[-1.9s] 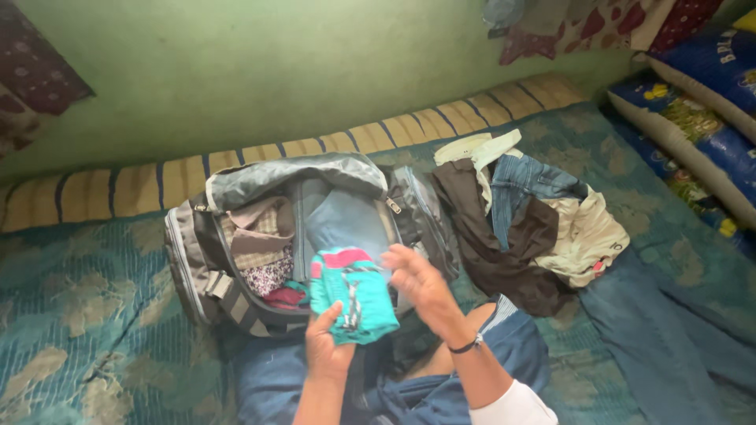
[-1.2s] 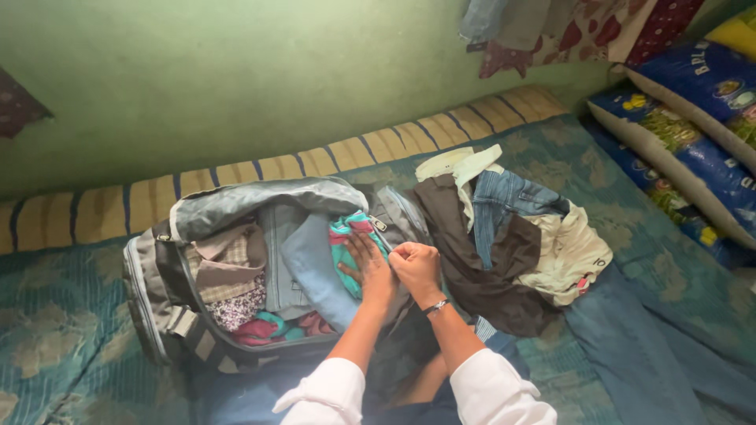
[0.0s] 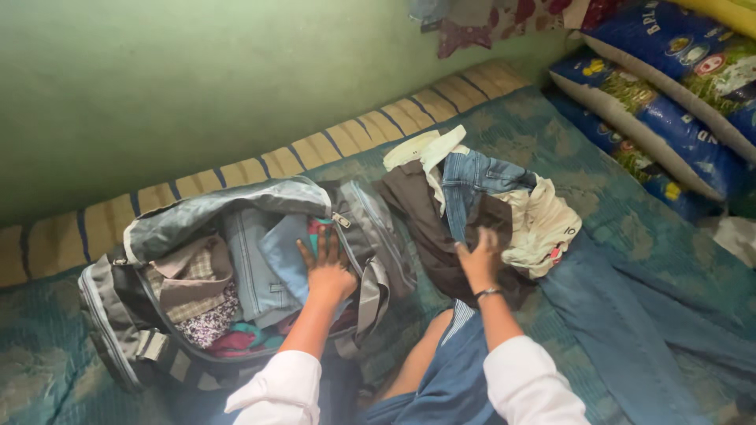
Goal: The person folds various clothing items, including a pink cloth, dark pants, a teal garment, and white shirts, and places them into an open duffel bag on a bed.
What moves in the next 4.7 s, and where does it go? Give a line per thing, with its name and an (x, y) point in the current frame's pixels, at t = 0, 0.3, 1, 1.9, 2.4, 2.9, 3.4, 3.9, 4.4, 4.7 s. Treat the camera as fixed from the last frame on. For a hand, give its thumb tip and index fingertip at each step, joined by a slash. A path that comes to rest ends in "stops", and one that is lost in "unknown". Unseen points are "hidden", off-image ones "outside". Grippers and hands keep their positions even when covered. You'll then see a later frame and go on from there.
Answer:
teal garment with pink trim: (319, 240) (321, 243) (329, 248) (320, 290) stops
cream T-shirt with colorful print: (541, 227) (541, 227) (541, 224) (307, 368) (346, 357) (284, 351) (278, 380) (319, 362) (303, 388) (312, 399)
left hand: (359, 262)/(344, 238) (357, 269)/(346, 243) (359, 283)/(343, 253) (254, 338)/(288, 314) (219, 385)/(229, 358) (235, 360)/(257, 342) (183, 398)/(236, 352) outside/(270, 338) (199, 397)/(205, 370) outside
right hand: (457, 243)/(478, 227) (464, 268)/(472, 265) (529, 268)/(540, 264) (379, 364)/(368, 336) (353, 359)/(362, 327) (349, 388)/(351, 368) (348, 337)/(346, 323) (330, 309)/(339, 304) (379, 358)/(353, 343) (415, 375)/(418, 357)

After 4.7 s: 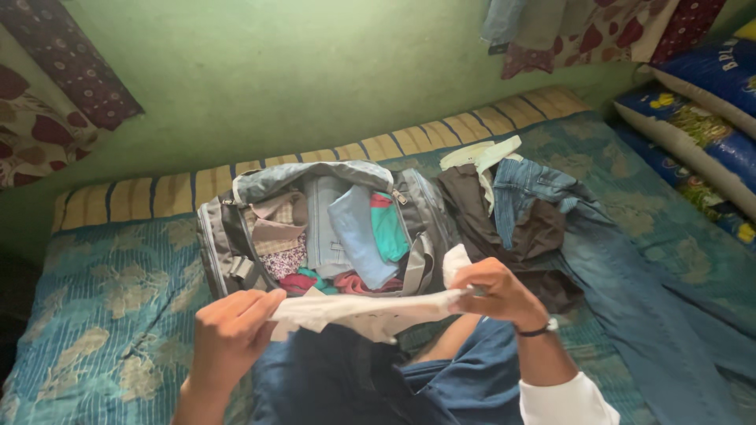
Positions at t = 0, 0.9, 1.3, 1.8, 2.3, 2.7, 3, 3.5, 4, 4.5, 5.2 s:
cream T-shirt with colorful print: (366, 313) (387, 323) (385, 332) (343, 317) (332, 333) (356, 325) (347, 276) (349, 233) (340, 274) stops
left hand: (277, 316)/(284, 294) (394, 354)/(382, 329) (360, 307)/(358, 293) (334, 276)/(333, 256) (322, 287)/(320, 263) (304, 309)/(297, 297) (301, 221)/(296, 209) (281, 271)/(299, 258) (308, 360)/(302, 335) (324, 347)/(328, 329) (328, 352)/(332, 329)
right hand: (450, 306)/(454, 294) (376, 299)/(369, 285) (393, 315)/(383, 301) (415, 290)/(404, 262) (388, 322)/(390, 291) (448, 284)/(443, 268) (430, 204)/(420, 190) (435, 260)/(440, 254) (413, 350)/(408, 340) (426, 332)/(416, 335) (372, 336)/(379, 320)

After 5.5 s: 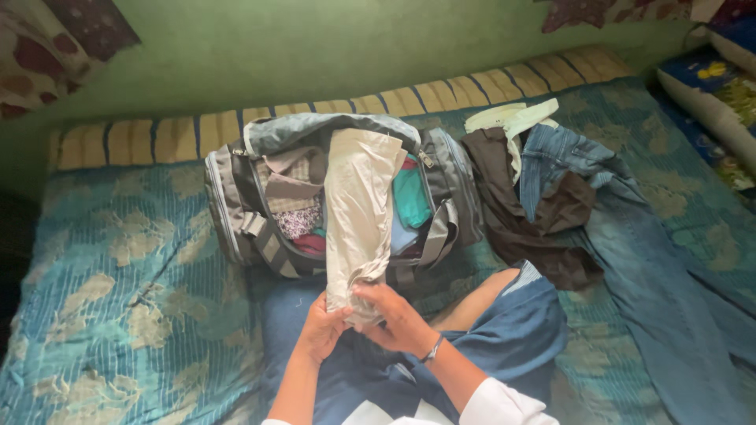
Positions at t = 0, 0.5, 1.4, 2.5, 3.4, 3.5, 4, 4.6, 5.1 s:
cream T-shirt with colorful print: (358, 224) (359, 230) (364, 208) (368, 207) (365, 197) (362, 196) (376, 203) (432, 278) (361, 253)
left hand: (348, 308)/(349, 285) (339, 304)/(341, 285) (347, 261)/(346, 255) (364, 244)/(368, 235) (373, 237)/(373, 192) (371, 240)/(370, 194) (368, 217)/(377, 201) (373, 253)/(377, 251) (351, 297)/(353, 293)
right hand: (356, 331)/(352, 293) (385, 300)/(371, 288) (373, 238)/(378, 224) (387, 226)/(388, 207) (373, 218)/(365, 193) (374, 210)/(364, 193) (454, 270)/(462, 231) (445, 281)/(447, 261) (356, 269)/(356, 263)

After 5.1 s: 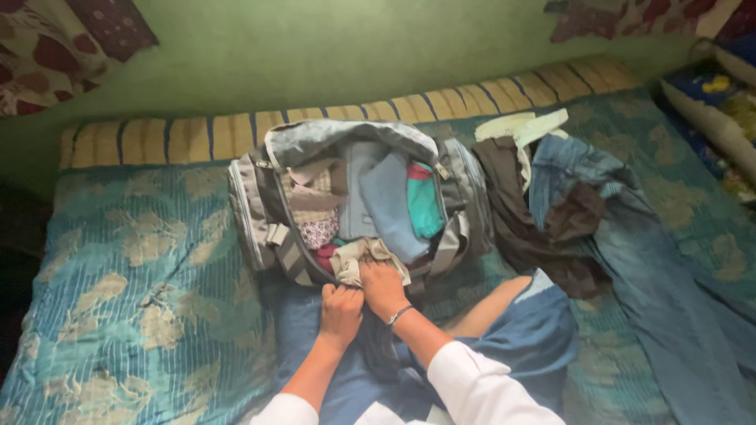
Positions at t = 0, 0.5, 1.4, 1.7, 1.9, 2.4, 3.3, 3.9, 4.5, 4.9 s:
white T-shirt with lettering: (522, 128) (522, 128) (522, 128) (522, 128) (522, 128) (522, 128) (533, 126) (586, 146) (479, 300) (425, 277)
left hand: (357, 305)/(359, 301) (359, 311)/(358, 306) (355, 311)/(354, 309) (354, 314)/(356, 306) (352, 308)/(356, 303) (350, 279)/(355, 271) (340, 304)/(340, 296) (345, 299)/(344, 290) (413, 274)/(416, 256) (354, 266)/(347, 256)
right hand: (362, 277)/(362, 271) (352, 279)/(363, 271) (366, 276)/(364, 269) (358, 279)/(360, 269) (355, 277)/(358, 260) (405, 314)/(399, 281) (498, 181)/(513, 163) (608, 151)/(616, 142) (508, 242)/(495, 215) (507, 252)/(513, 238)

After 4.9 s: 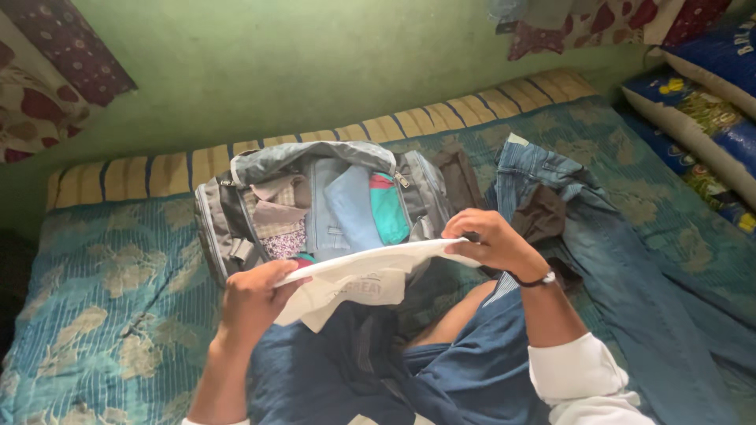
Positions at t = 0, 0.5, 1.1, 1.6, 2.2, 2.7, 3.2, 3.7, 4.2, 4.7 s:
white T-shirt with lettering: (360, 277) (379, 309) (349, 305) (353, 312) (374, 276) (360, 183) (366, 252) (369, 248) (367, 246) (379, 238)
left hand: (305, 276)/(297, 267) (296, 265)/(301, 266) (333, 278)/(351, 282) (342, 305)/(355, 293) (322, 284)/(325, 274) (287, 166)/(290, 163) (320, 311)/(321, 299) (332, 299)/(326, 288) (329, 303)/(326, 294) (377, 320)/(374, 297)
right hand: (447, 251)/(452, 237) (453, 229)/(454, 233) (349, 301)/(344, 281) (389, 301)/(387, 254) (417, 264)/(415, 235) (416, 154)/(420, 141) (401, 310)/(392, 301) (399, 319)/(387, 306) (364, 302)/(359, 284) (385, 295)/(394, 278)

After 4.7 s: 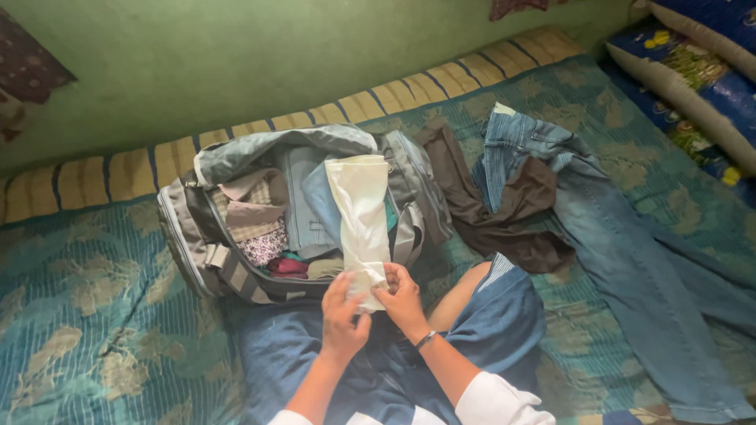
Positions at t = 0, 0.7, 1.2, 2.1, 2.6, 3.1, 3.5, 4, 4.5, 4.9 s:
white T-shirt with lettering: (363, 230) (348, 255) (329, 261) (338, 220) (334, 220) (340, 228) (366, 214) (372, 210) (369, 211) (396, 201)
left hand: (368, 313)/(363, 291) (311, 307)/(299, 289) (291, 314)/(273, 285) (275, 247)/(266, 224) (274, 246)/(264, 226) (278, 262)/(248, 231) (314, 247)/(295, 219) (341, 229)/(320, 223) (339, 230)/(327, 229) (368, 227)/(361, 220)
right hand: (375, 286)/(383, 267) (337, 304)/(339, 298) (350, 208)/(371, 188) (321, 255)/(328, 209) (361, 216)/(383, 174) (345, 283)/(361, 241) (315, 252)/(318, 227) (356, 220)/(355, 232) (360, 251)/(378, 233) (399, 212)/(399, 205)

